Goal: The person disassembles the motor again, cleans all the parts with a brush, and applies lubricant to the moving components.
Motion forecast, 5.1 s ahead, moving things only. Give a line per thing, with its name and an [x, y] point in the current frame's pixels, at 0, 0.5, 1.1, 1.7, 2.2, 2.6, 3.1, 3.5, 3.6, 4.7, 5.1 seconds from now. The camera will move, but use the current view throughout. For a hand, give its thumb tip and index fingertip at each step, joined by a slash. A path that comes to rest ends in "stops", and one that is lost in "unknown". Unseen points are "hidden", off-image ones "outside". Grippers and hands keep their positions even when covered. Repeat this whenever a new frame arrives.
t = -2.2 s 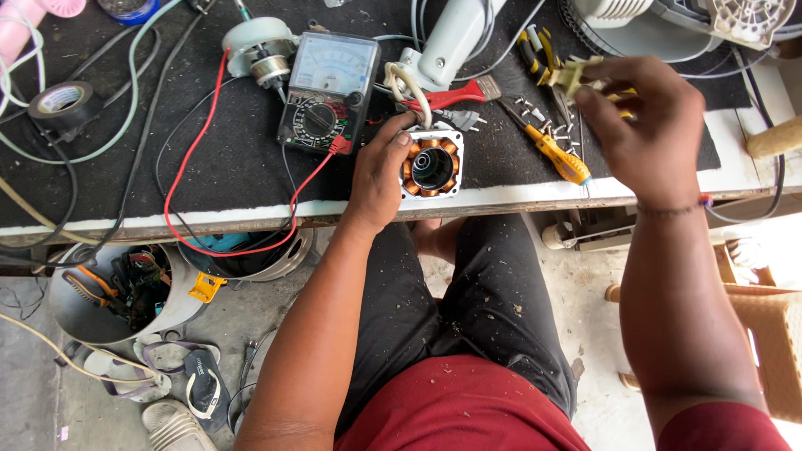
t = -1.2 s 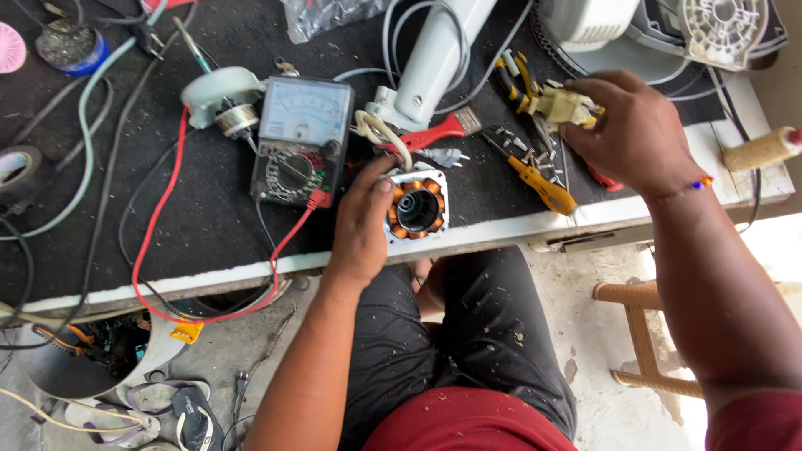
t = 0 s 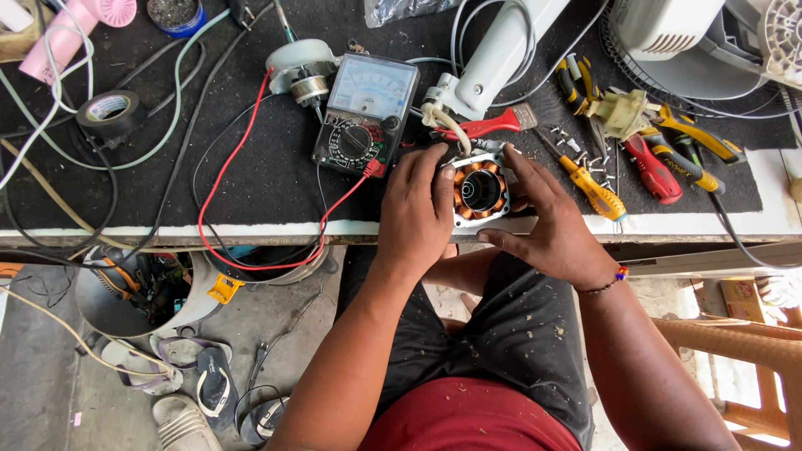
grey motor cover with rotor and shaft: [302, 69] [302, 69] [302, 69] [266, 15] [343, 95] [437, 191] [490, 302] [495, 310] [492, 310] [477, 287] [486, 293]
red-handled paintbrush: [494, 123] [494, 123] [494, 123] [494, 123] [483, 135] [585, 129] [629, 369] [600, 379] [621, 338] [679, 357] [565, 368]
left hand: [447, 168]/[447, 144] [449, 174]/[442, 159] [348, 79]/[313, 33] outside/[249, 2] unknown
right hand: [482, 235]/[508, 145] [463, 240]/[491, 151] [491, 247]/[519, 162] [564, 218]/[595, 157] [503, 147]/[491, 122] [556, 128]/[554, 110] [584, 359]/[569, 330] [557, 355]/[541, 330] [562, 345]/[556, 325] [667, 345]/[681, 341] [523, 356]/[520, 339]

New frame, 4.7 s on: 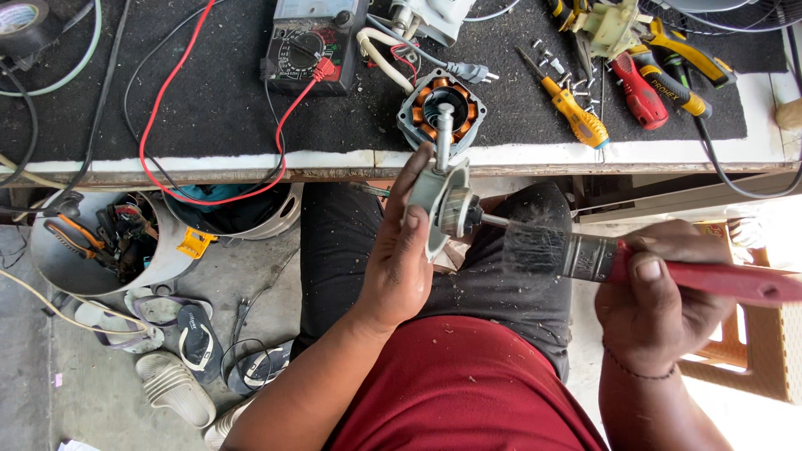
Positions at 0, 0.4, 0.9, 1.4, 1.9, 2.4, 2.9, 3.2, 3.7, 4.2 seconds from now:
grey motor cover with rotor and shaft: [444, 208] [453, 210] [472, 232] [479, 234] [472, 228] [461, 220] [442, 219] [461, 228] [440, 224] [456, 223]
red-handled paintbrush: [652, 269] [537, 285] [592, 242] [547, 246] [542, 238] [521, 253] [669, 243] [609, 304] [597, 305] [577, 307]
left hand: [413, 212]/[425, 154] [448, 229]/[446, 164] [494, 267]/[455, 168] [505, 278]/[440, 190] [500, 269]/[471, 187] [486, 251]/[445, 179] [422, 221]/[445, 185] [444, 216]/[471, 212] [414, 202]/[474, 204] [429, 206]/[475, 206]
right hand: [640, 257]/[655, 253] [492, 277]/[489, 259] [547, 255]/[541, 215] [498, 269]/[492, 221] [494, 266]/[484, 234] [466, 262]/[486, 236] [681, 221]/[620, 210] [553, 298]/[541, 271] [534, 283]/[524, 263] [535, 279]/[523, 266]

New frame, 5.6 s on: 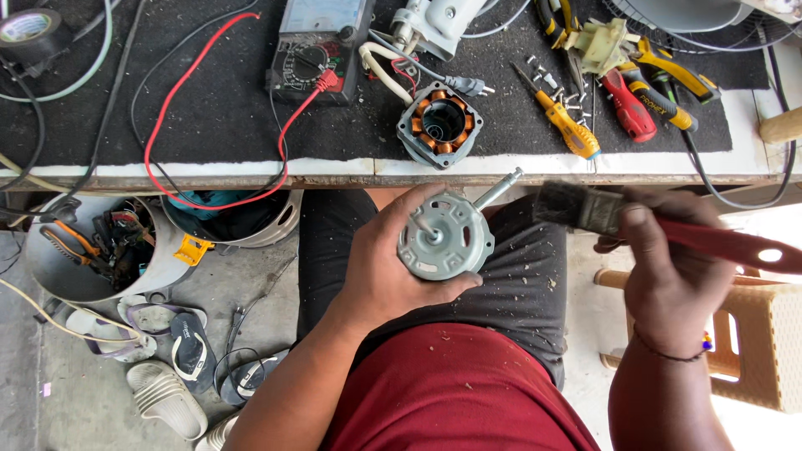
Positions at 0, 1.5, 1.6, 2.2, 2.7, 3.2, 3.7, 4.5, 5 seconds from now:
grey motor cover with rotor and shaft: [444, 236] [462, 230] [455, 230] [405, 207] [448, 218] [453, 224] [445, 219] [437, 239] [429, 227]
red-handled paintbrush: [664, 229] [544, 324] [578, 269] [652, 244] [527, 324] [664, 260] [644, 250] [591, 266] [582, 270]
left hand: [477, 282]/[442, 191] [482, 253]/[452, 184] [467, 251]/[438, 184] [350, 194]/[430, 170] [406, 207]/[469, 202] [457, 248]/[433, 189] [438, 237]/[443, 187] [388, 237]/[469, 200] [378, 218]/[452, 186]
right hand: [629, 213]/[635, 206] [495, 313]/[483, 291] [535, 257]/[523, 249] [645, 233]/[640, 215] [487, 302]/[472, 283] [644, 263]/[659, 236] [580, 246]/[595, 215] [565, 258]/[567, 259] [555, 269]/[552, 265]

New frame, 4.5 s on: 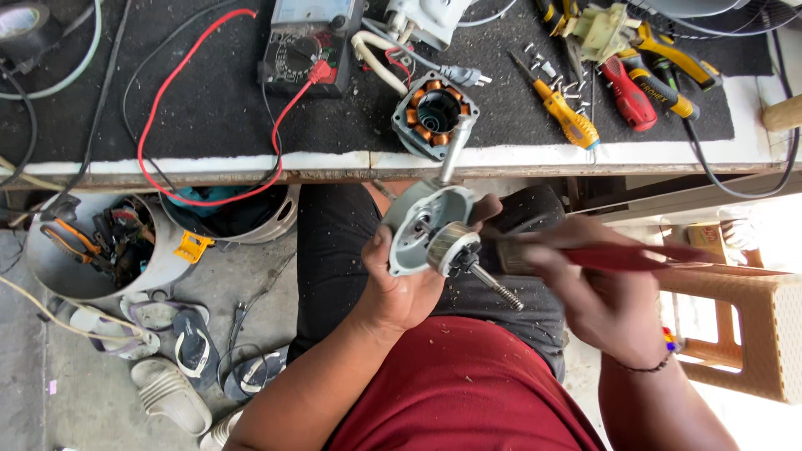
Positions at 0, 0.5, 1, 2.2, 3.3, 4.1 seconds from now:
grey motor cover with rotor and shaft: [432, 231] [425, 218] [453, 224] [456, 242] [442, 217] [460, 241]
red-handled paintbrush: [589, 257] [581, 261] [649, 267] [644, 249] [662, 263] [633, 260]
left hand: [383, 228]/[465, 191] [374, 210]/[449, 177] [461, 260]/[454, 185] [450, 273]/[466, 195] [446, 240]/[437, 177] [458, 278]/[471, 193]
right hand: [563, 249]/[565, 251] [553, 261]/[550, 256] [618, 273]/[625, 237] [592, 234]/[585, 234] [704, 224]/[636, 242] [575, 244]/[565, 258]

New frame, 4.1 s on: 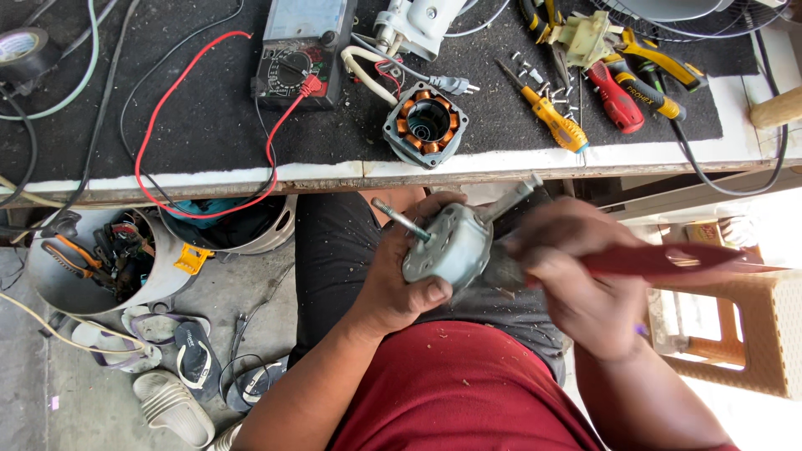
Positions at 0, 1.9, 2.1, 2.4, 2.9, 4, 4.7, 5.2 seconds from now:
grey motor cover with rotor and shaft: [449, 248] [447, 248] [445, 247] [445, 245] [436, 235] [409, 248] [392, 281] [379, 255]
red-handled paintbrush: [614, 262] [630, 330] [565, 354] [548, 374] [651, 315] [559, 48] [501, 73] [501, 73]
oil bottle with red nozzle: [777, 110] [777, 110] [777, 110] [777, 110] [777, 110] [777, 110] [794, 107] [716, 149]
left hand: [447, 284]/[460, 201] [449, 287]/[459, 200] [446, 291]/[455, 203] [447, 287]/[454, 200] [417, 264]/[435, 185] [370, 245]/[427, 214] [379, 307]/[399, 244] [348, 269]/[385, 217]
right hand: [558, 247]/[550, 261] [554, 326]/[541, 340] [537, 345]/[528, 361] [514, 353]/[497, 366] [592, 295]/[578, 294] [537, 72]/[549, 52] [759, 75]/[771, 102] unknown

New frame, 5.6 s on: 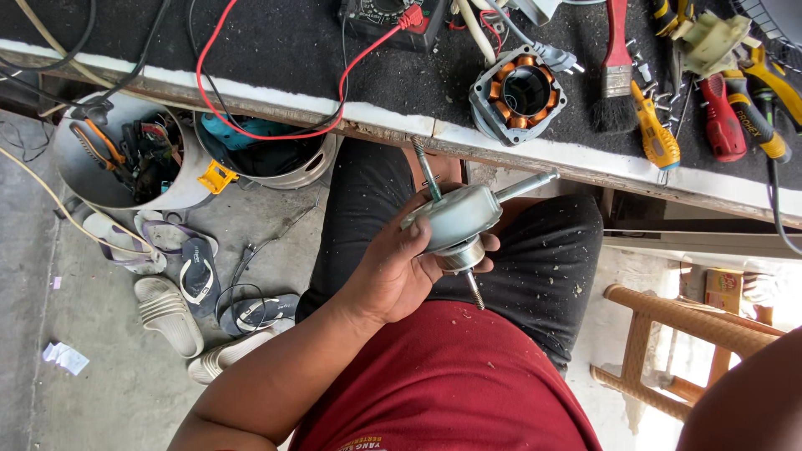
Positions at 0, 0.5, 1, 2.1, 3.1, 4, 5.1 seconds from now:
grey motor cover with rotor and shaft: [454, 224] [473, 212] [491, 200] [512, 196] [514, 176] [476, 164] [508, 191]
oil bottle with red nozzle: [778, 221] [622, 264] [619, 236] [641, 246] [715, 219] [752, 123] [768, 131]
left hand: [424, 224]/[463, 183] [440, 199]/[470, 192] [468, 193]/[483, 172] [492, 187]/[508, 164] [505, 191]/[495, 138] [489, 211]/[449, 113] [511, 204]/[500, 155]

